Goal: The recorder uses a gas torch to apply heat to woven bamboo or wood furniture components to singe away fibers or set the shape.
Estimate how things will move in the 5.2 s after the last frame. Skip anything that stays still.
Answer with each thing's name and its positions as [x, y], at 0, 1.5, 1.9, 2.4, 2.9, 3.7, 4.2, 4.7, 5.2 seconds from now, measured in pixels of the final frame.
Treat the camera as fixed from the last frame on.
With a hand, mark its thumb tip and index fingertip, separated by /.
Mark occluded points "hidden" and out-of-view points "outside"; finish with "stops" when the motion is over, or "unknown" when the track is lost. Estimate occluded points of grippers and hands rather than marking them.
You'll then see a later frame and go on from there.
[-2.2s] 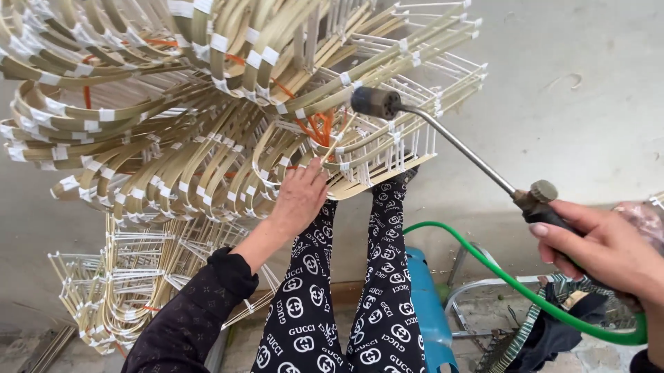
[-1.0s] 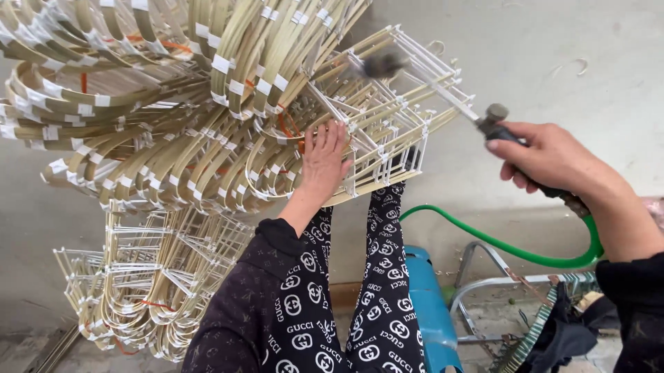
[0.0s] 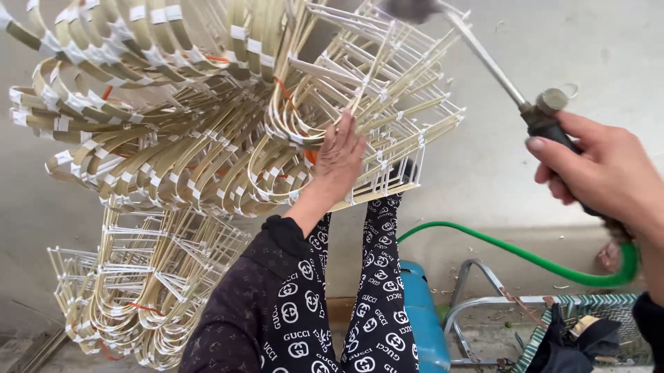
gas torch with green hose: [529, 111] [460, 18] [459, 11] [432, 50] outside [476, 80] [481, 5] outside outside
tied bundle of U-shaped bamboo frames: [259, 57] [216, 30] [221, 32] [210, 35] [200, 52] [172, 31] [192, 29] [201, 28] [167, 31]
left hand: [355, 154]/[358, 135] [288, 56]/[235, 11] [307, 87]/[310, 42] [316, 90]/[308, 55] [326, 128]/[317, 102] [169, 35]/outside [266, 61]/[249, 30] [280, 69]/[274, 34] [137, 35]/[129, 9]
right hand: [535, 148]/[531, 143] [470, 42]/[470, 36] [470, 46]/[477, 46] [455, 74]/[452, 65] [469, 34]/[480, 17] [480, 128]/[482, 132] [487, 31]/[489, 33] outside outside

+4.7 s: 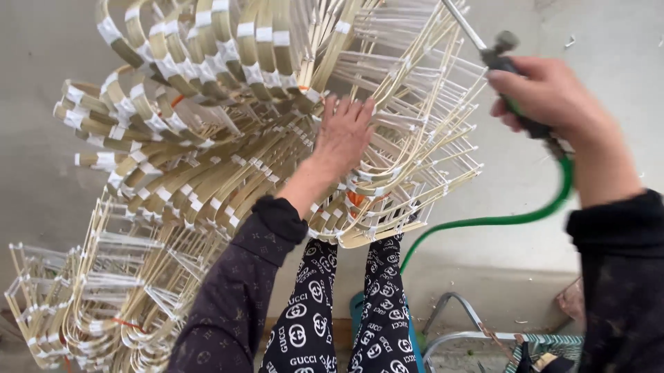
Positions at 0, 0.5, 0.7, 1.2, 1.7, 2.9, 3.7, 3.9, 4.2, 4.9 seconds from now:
gas torch with green hose: [490, 58] [423, 23] [426, 39] [525, 88] [507, 77] [328, 66] [284, 83] [240, 106] [242, 92] [226, 136]
tied bundle of U-shaped bamboo frames: [296, 73] [259, 68] [236, 64] [264, 101] [276, 110] [239, 119] [210, 137] [198, 148] [172, 160] [197, 177]
left hand: [362, 122]/[367, 92] [228, 66]/[229, 42] [207, 60]/[197, 13] [308, 160]/[319, 129] [323, 175]/[338, 151] [321, 153]/[304, 126] [217, 192]/[214, 180] [221, 207]/[217, 194] [210, 200]/[192, 181] [295, 209]/[248, 193]
right hand: [499, 78]/[496, 82] [427, 57]/[422, 52] [438, 66]/[434, 59] [554, 121]/[550, 116] [515, 110]/[519, 108] [338, 90]/[347, 84] [303, 121]/[316, 109] [255, 141]/[275, 130] [256, 117]/[266, 106] [251, 172]/[261, 152]

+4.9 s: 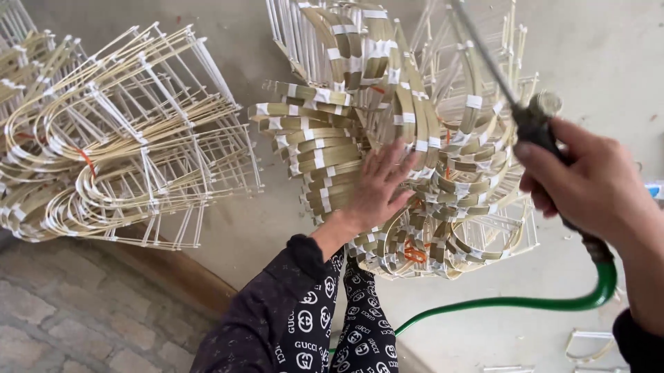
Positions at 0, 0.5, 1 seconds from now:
gas torch with green hose: [521, 114] [431, 222] [412, 262]
tied bundle of U-shaped bamboo frames: [410, 109] [410, 128] [410, 128]
left hand: [412, 195]/[414, 155] [265, 269]/[260, 251] [271, 285]/[265, 266]
right hand: [523, 159]/[523, 148] [453, 267]/[459, 239] [425, 299]/[432, 291]

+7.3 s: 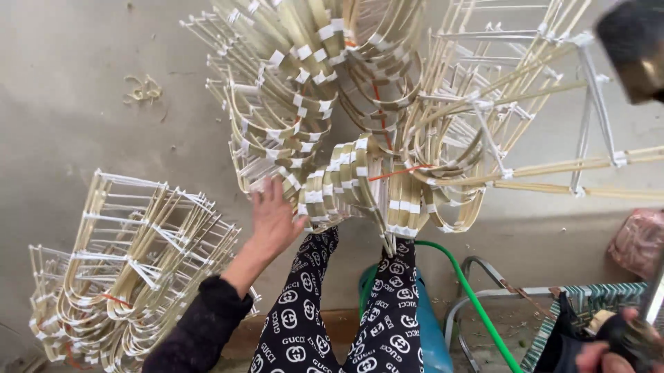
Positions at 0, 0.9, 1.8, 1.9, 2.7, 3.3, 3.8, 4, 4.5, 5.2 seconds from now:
gas torch with green hose: [648, 306] outside [556, 205] [536, 233] [544, 170] [571, 113] [476, 80] [513, 99] [495, 230] [456, 313]
tied bundle of U-shaped bamboo frames: [384, 104] [353, 120] [356, 92] [357, 93] [349, 95] stops
left hand: [304, 215]/[296, 191] [393, 212]/[395, 165] [400, 92]/[389, 70] [391, 89]/[387, 62] [251, 263]/[251, 250] [258, 277]/[261, 268] [267, 284]/[270, 273] [274, 284]/[274, 275] [285, 288]/[279, 276] [273, 277]/[270, 268]
right hand: [624, 348]/[632, 318] outside [553, 234]/[545, 234] [545, 256]/[537, 261] [539, 184]/[532, 186] [565, 134]/[560, 120] [484, 114]/[489, 115] [517, 144]/[522, 132] [523, 276]/[524, 266] outside

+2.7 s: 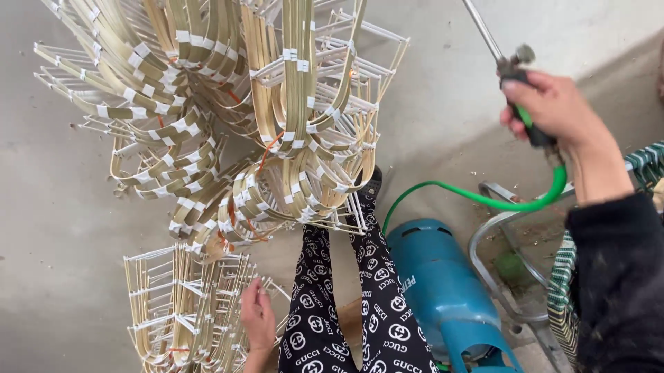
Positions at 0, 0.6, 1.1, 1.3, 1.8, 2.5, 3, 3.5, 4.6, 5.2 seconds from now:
gas torch with green hose: [504, 66] [474, 0] [330, 32] [388, 26] [449, 182] [448, 283] [416, 327] [382, 295] [250, 280] [236, 233]
left hand: [259, 291]/[255, 279] [277, 296]/[277, 286] [289, 297]/[290, 286] [299, 292]/[297, 283] [315, 288]/[307, 279] [301, 282]/[296, 274] [295, 289]/[292, 280] [294, 293]/[291, 284] [270, 282]/[265, 275] [273, 275]/[274, 269]
right hand: [505, 88]/[499, 91] [476, 34]/[468, 13] [356, 69]/[370, 61] [417, 82]/[423, 59] [494, 227]/[496, 212] [467, 346]/[481, 347] [411, 365]/[414, 362] [378, 317]/[379, 313] [266, 305]/[258, 280] [242, 259]/[250, 229]

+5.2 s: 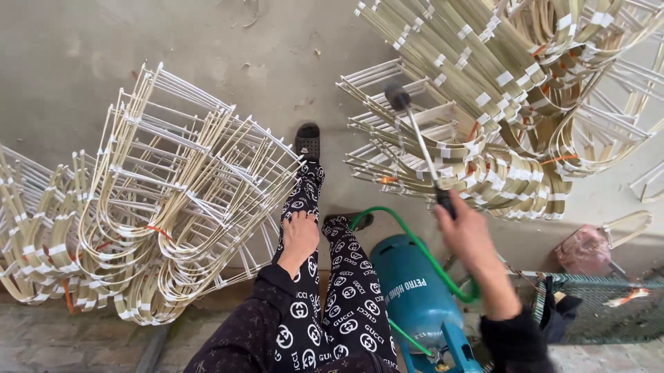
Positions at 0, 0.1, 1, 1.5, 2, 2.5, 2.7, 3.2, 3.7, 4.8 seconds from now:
gas torch with green hose: [436, 184] [460, 178] [388, 155] [421, 188] [526, 58] [481, 127] [509, 95] [442, 100] [516, 69] [578, 66]
left hand: [312, 226]/[310, 220] [313, 225]/[311, 219] [321, 229]/[319, 224] [331, 226]/[328, 222] [332, 234]/[327, 228] [328, 230]/[324, 227] [329, 228]/[324, 225] [330, 228]/[326, 223] [338, 211]/[335, 203] [298, 179]/[298, 167]
right hand: [436, 208]/[448, 191] [462, 206]/[470, 194] [404, 177]/[405, 154] [446, 214]/[444, 182] [532, 102]/[534, 81] [513, 137]/[505, 118] [523, 130]/[522, 118] [460, 114]/[456, 109] [535, 98]/[526, 96] [579, 106]/[571, 111]

